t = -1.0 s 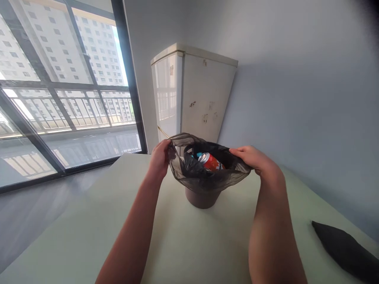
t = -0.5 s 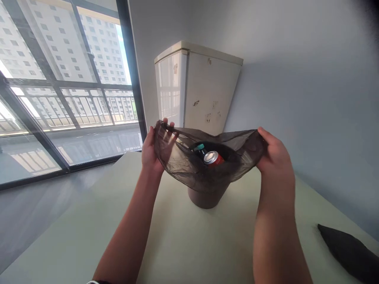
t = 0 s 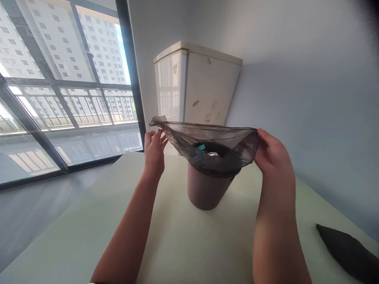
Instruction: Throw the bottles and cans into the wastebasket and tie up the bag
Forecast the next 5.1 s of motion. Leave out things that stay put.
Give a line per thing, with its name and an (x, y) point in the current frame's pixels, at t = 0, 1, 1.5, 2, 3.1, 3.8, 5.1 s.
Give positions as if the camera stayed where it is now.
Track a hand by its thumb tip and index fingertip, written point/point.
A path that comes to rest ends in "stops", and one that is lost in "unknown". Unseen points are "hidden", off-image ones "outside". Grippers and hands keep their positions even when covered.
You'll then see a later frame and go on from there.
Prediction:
translucent black trash bag: (208, 148) (207, 152) (206, 156) (206, 160) (209, 156) (205, 157) (204, 154)
left hand: (166, 129)/(164, 130) (177, 132)/(180, 129) (175, 132)/(174, 135) (180, 133)/(184, 147) (163, 125)/(173, 135) (176, 134)/(178, 135) (204, 147)/(201, 139)
right hand: (258, 129)/(255, 134) (243, 130)/(239, 140) (231, 156)/(231, 141) (229, 146)/(225, 142) (250, 141)/(244, 135) (225, 168)/(218, 156) (212, 147)/(207, 140)

